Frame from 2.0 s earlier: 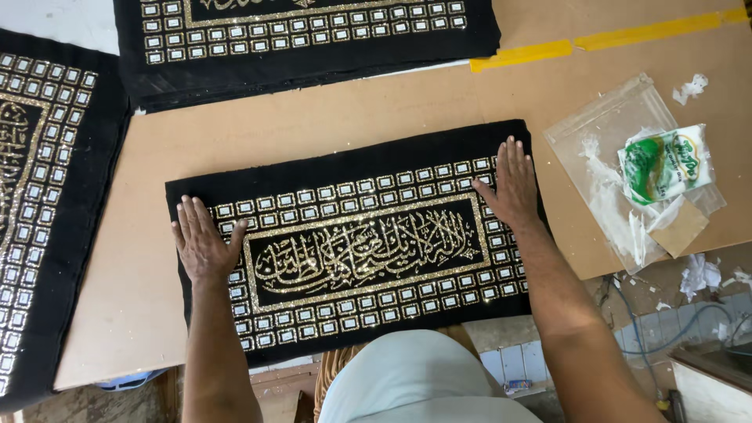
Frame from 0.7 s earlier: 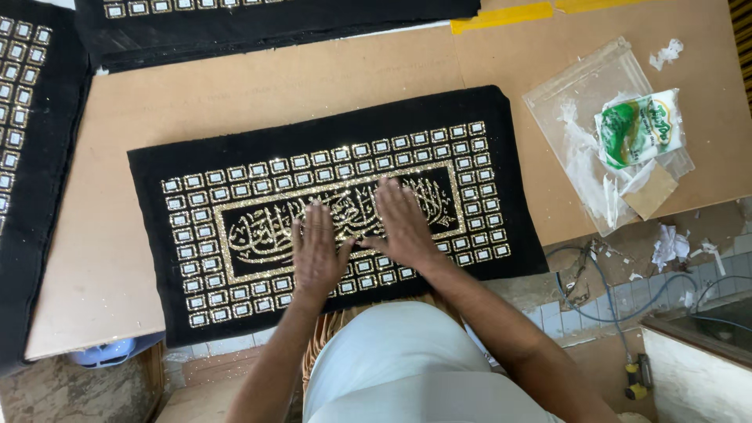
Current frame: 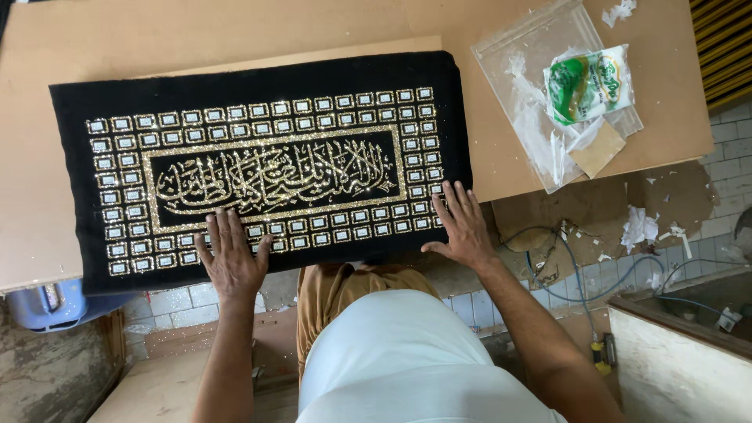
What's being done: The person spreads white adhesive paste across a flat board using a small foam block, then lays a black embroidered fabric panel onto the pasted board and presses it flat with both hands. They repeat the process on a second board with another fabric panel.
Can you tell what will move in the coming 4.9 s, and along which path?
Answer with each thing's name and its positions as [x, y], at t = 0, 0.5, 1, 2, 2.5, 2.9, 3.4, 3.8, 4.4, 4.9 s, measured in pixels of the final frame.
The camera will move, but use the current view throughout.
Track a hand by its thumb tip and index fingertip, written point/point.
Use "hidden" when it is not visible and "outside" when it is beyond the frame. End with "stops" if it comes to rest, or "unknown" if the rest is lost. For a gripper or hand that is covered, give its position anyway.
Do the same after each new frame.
black embroidered fabric panel: [273, 176] [282, 177] [264, 169] outside outside outside stops
rectangular brown board: hidden hidden hidden [269, 165] [269, 165] [269, 165] [306, 158] [289, 157] stops
small tan square spreader: [597, 148] [597, 148] [597, 148] [597, 148] [597, 148] [597, 148] [597, 148] [620, 162] [617, 115] [581, 117]
left hand: [266, 237]/[228, 212] [272, 249]/[281, 249] [274, 246]/[268, 238] outside outside [318, 31]/[306, 43] [353, 83]/[335, 78] [364, 97]/[337, 87] [452, 121]/[442, 106] [634, 103]/[579, 99]
right hand: [420, 247]/[436, 193] [442, 227]/[431, 196] [452, 212]/[465, 177] [373, 185]/[404, 151] [372, 182]/[403, 149] [370, 176]/[403, 141] [590, 195]/[601, 209] [600, 172]/[617, 181] [615, 143]/[616, 130] [579, 121]/[572, 115]

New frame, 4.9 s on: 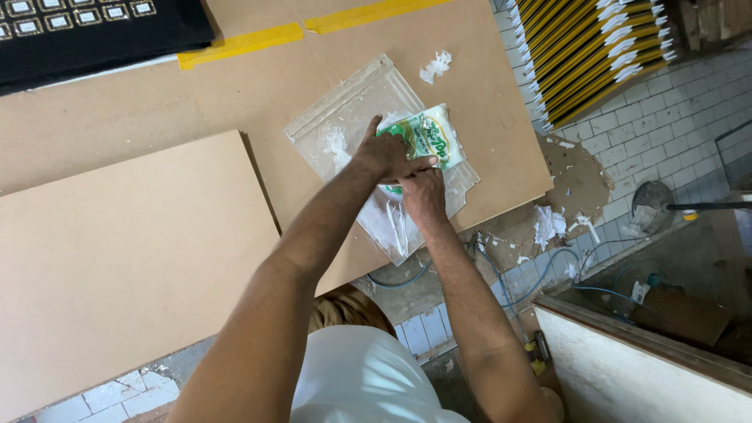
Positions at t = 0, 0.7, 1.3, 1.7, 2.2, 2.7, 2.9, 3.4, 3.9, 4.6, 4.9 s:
rectangular brown board: [100, 264] [100, 264] [100, 264] [100, 264] [100, 264] [100, 264] [100, 264] [100, 264] [100, 264] [118, 262] outside
small tan square spreader: [392, 182] [391, 228] [392, 277] [269, 299] [109, 337] [89, 387] [129, 334] outside outside outside [236, 401]
left hand: [436, 162]/[401, 155] [438, 173]/[409, 139] [378, 180]/[378, 149] [41, 269]/[28, 264] outside outside outside outside outside outside outside
right hand: [402, 178]/[395, 173] [416, 234]/[399, 224] [397, 287]/[397, 278] [285, 311]/[287, 293] [160, 346]/[149, 327] [152, 388]/[119, 375] [156, 343]/[154, 333] outside outside outside [257, 404]/[268, 384]

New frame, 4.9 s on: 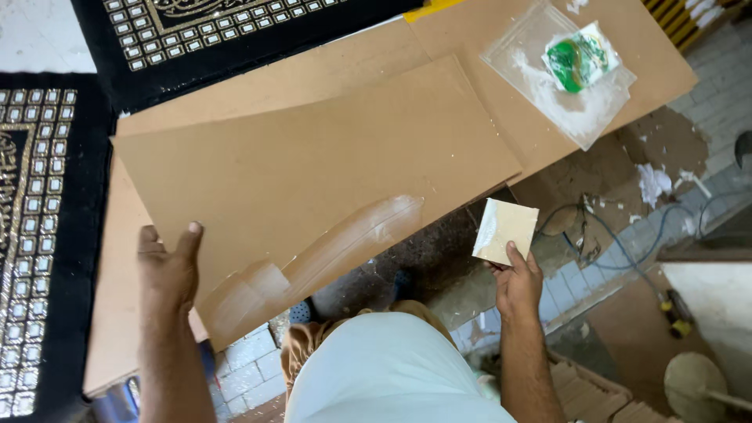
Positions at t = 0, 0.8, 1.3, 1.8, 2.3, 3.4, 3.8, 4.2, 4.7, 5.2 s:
rectangular brown board: [323, 182] [328, 127] [342, 138] [344, 152] [344, 152] [349, 152] [405, 202] [364, 175] [384, 146] [384, 146]
small tan square spreader: [505, 231] [534, 204] [434, 210] [448, 209] [386, 223] [460, 260] [562, 266] [515, 152] [627, 102] [658, 115]
left hand: [194, 226]/[177, 223] [393, 258]/[400, 260] [301, 227]/[296, 195] [308, 232]/[301, 198] [308, 231]/[301, 198] [331, 245]/[326, 213] [320, 248]/[283, 218] [274, 253]/[230, 243] [350, 212]/[324, 213] [512, 67]/[503, 61]
right hand: [512, 245]/[511, 237] [545, 214]/[539, 206] [449, 233]/[447, 216] [457, 237]/[457, 223] [398, 241]/[397, 235] [465, 274]/[459, 269] [567, 277]/[564, 271] [527, 159]/[520, 159] [628, 114]/[621, 110] [656, 125]/[652, 122]

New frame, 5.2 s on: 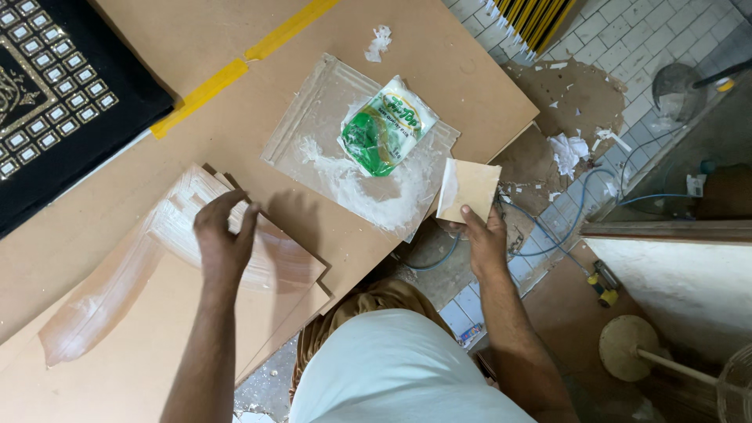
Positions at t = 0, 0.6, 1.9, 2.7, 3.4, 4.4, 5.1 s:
small tan square spreader: [469, 192] [515, 168] [362, 201] [416, 132] [315, 144] [319, 147] [324, 146]
green and white glue pouch: [387, 127] [389, 140] [264, 139] [358, 161] [359, 168] [352, 176] [354, 170]
left hand: [255, 204]/[245, 196] [409, 81]/[399, 74] [226, 122]/[230, 132] [320, 126]/[315, 127] [312, 131]/[299, 125] [311, 132]/[271, 122] [314, 125]/[262, 105]
right hand: [465, 208]/[467, 197] [514, 183]/[512, 175] [380, 191]/[369, 186] [426, 143]/[419, 136] [334, 124]/[318, 131] [343, 131]/[330, 136] [333, 121]/[322, 132]

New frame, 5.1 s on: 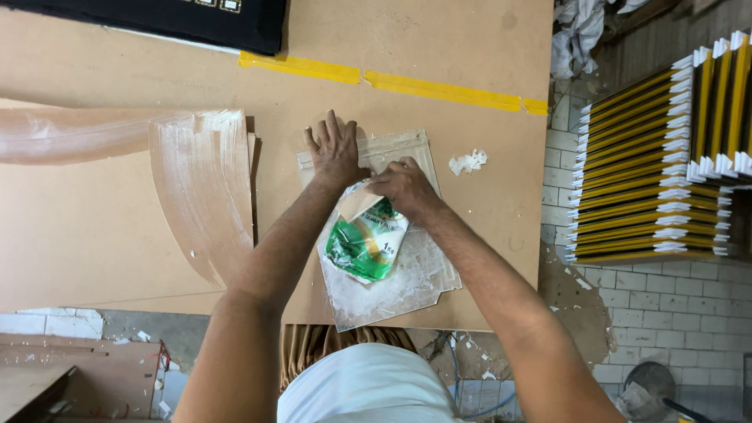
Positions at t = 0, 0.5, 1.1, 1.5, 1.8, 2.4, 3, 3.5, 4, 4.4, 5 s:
rectangular brown board: [82, 206] [82, 206] [82, 206] [82, 206] [82, 206] [82, 206] [82, 206] [82, 206] [82, 206] [82, 206] [25, 219]
small tan square spreader: [360, 202] [393, 231] [372, 232] [376, 259] [393, 245] [411, 264] [365, 245] [362, 252] [341, 275] [351, 282] [286, 335]
green and white glue pouch: [367, 233] [368, 232] [370, 236] [370, 236] [370, 234] [402, 226] [407, 214] [407, 216] [401, 223] stops
left hand: [370, 174]/[348, 122] [371, 177]/[343, 117] [389, 194]/[383, 127] [390, 195]/[367, 137] [387, 188]/[375, 176] [433, 203]/[437, 202] [402, 225]/[386, 215] [407, 223]/[391, 208] [295, 199]/[297, 189] [90, 200]/[75, 185] [94, 313]/[87, 273]
right hand: [386, 191]/[369, 191] [424, 231]/[407, 226] [398, 238]/[384, 230] [397, 266]/[389, 259] [408, 262]/[402, 246] [424, 284]/[419, 265] [393, 255]/[381, 243] [380, 262]/[370, 251] [366, 292]/[355, 272] [353, 306]/[356, 289] [274, 354]/[288, 336]

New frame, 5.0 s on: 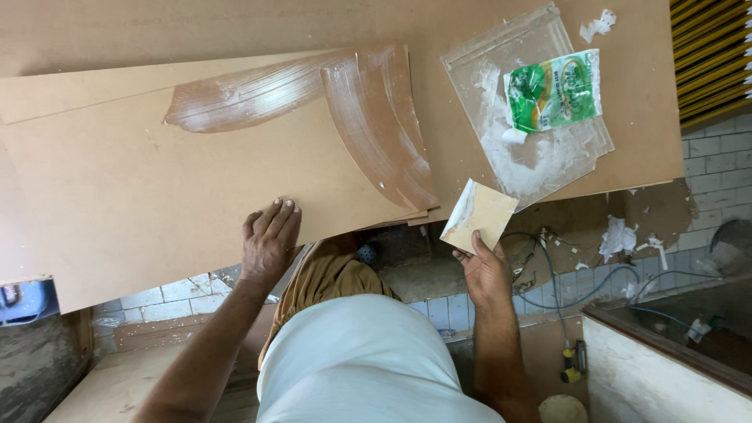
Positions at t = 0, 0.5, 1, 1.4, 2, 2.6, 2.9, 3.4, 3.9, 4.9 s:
rectangular brown board: [223, 176] [220, 178] [201, 179] stops
small tan square spreader: [479, 219] [391, 202] [420, 202] [221, 259] [169, 240] [265, 155] [187, 216] [192, 156] [225, 173] [101, 286]
left hand: [308, 241]/[296, 206] [224, 226]/[201, 190] [228, 231]/[204, 194] [161, 209]/[164, 189] [95, 222]/[73, 181] [97, 221]/[73, 179] [99, 219]/[75, 177] [100, 218]/[75, 177] [103, 217]/[75, 174] [98, 214]/[68, 169]
right hand: [478, 234]/[477, 222] [401, 226]/[399, 205] [413, 220]/[416, 207] [232, 278]/[234, 267] [179, 258]/[184, 245] [269, 183]/[269, 185] [195, 230]/[182, 219] [208, 172]/[183, 156] [230, 192]/[225, 176] [130, 297]/[100, 287]

